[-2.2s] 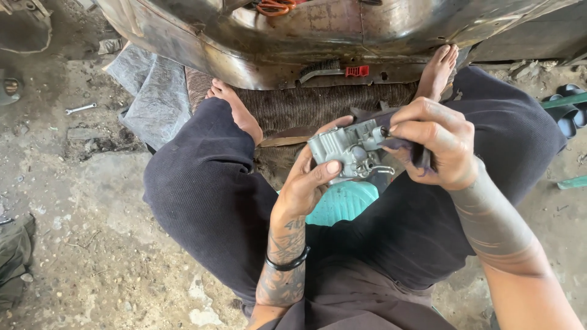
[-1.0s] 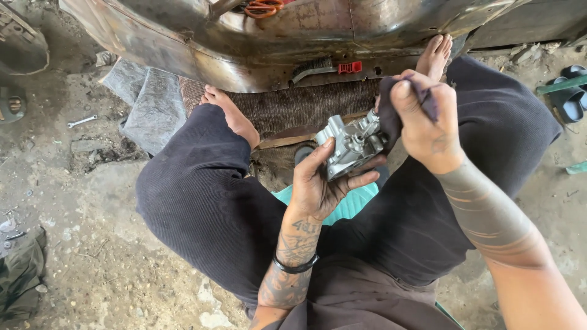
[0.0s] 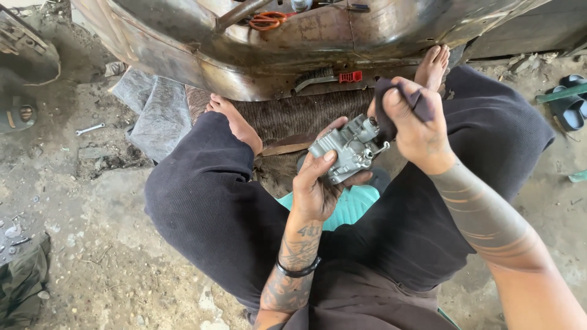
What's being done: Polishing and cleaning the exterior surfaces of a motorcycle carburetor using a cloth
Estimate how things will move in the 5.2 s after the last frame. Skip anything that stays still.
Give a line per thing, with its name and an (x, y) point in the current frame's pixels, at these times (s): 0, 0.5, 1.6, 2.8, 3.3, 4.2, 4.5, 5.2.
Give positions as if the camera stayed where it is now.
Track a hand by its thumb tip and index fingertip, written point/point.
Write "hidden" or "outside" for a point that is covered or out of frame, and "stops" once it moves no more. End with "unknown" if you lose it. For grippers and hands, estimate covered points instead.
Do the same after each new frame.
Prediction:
silver metal carburetor: (348, 149) (326, 148) (325, 153) (325, 161) (326, 162) (328, 162) (329, 162) (321, 167)
dark purple cloth: (396, 103) (389, 132) (404, 137) (392, 136) (394, 143) (391, 151) (390, 151) (395, 150)
left hand: (329, 153)/(343, 119) (351, 176)/(297, 111) (349, 174)/(296, 123) (348, 181)/(295, 135) (346, 185)/(294, 135) (349, 183)/(294, 138) (350, 184)/(295, 135) (341, 193)/(285, 135)
right hand: (394, 93)/(386, 116) (359, 137)/(363, 107) (398, 134)/(405, 103) (368, 136)/(377, 114) (361, 141)/(375, 116) (371, 139)/(377, 119) (372, 138)/(379, 118) (371, 151)/(378, 129)

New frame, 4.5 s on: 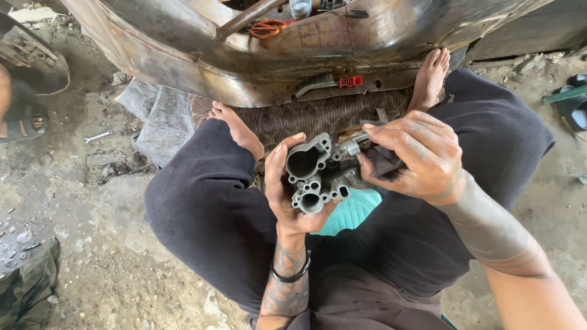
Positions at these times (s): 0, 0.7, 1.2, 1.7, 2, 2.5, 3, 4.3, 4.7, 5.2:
silver metal carburetor: (322, 172) (314, 178) (315, 181) (322, 173) (326, 169) (334, 175) (342, 177) (349, 185) (346, 185) (342, 186)
dark purple cloth: (383, 160) (389, 159) (385, 144) (364, 155) (359, 158) (367, 160) (380, 154) (372, 165) (367, 165) (365, 166)
left hand: (344, 194)/(287, 147) (335, 203)/(278, 148) (332, 202)/(281, 160) (341, 187)/(296, 151) (342, 185)/(300, 150) (348, 193)/(314, 155) (355, 196)/(321, 157) (360, 203)/(328, 152) (358, 203)/(326, 157) (357, 202)/(321, 158)
right hand: (366, 148)/(371, 128) (365, 160)/(370, 139) (393, 161)/(394, 113) (360, 162)/(364, 150) (368, 176)/(354, 163) (361, 163)/(361, 154) (370, 159)/(376, 140) (366, 152)/(353, 143) (362, 153)/(350, 146) (359, 152)/(350, 147)

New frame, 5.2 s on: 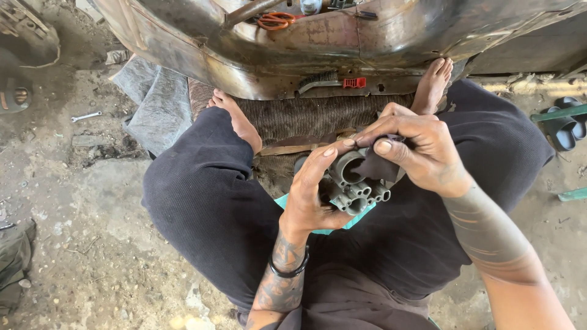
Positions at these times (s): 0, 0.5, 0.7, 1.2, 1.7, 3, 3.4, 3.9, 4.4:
silver metal carburetor: (355, 182) (358, 179) (350, 176) (344, 163) (346, 164) (348, 166) (350, 165) (351, 168) (357, 169)
dark purple cloth: (379, 163) (382, 147) (406, 125) (381, 163) (377, 150) (374, 161) (363, 168) (366, 164) (382, 139)
left hand: (366, 199)/(338, 151) (365, 197)/(337, 148) (362, 196)/(315, 144) (358, 183)/(320, 138) (360, 175)/(320, 133) (365, 179)/(332, 125) (362, 180)/(333, 124) (361, 178)/(327, 125) (361, 181)/(327, 128)
right hand: (375, 148)/(365, 143) (383, 126)/(372, 133) (434, 89)/(410, 96) (364, 167)/(365, 154) (361, 152)/(366, 146) (354, 165)/(362, 157) (347, 174)/(353, 164) (349, 169)/(355, 160) (360, 144)/(366, 135)

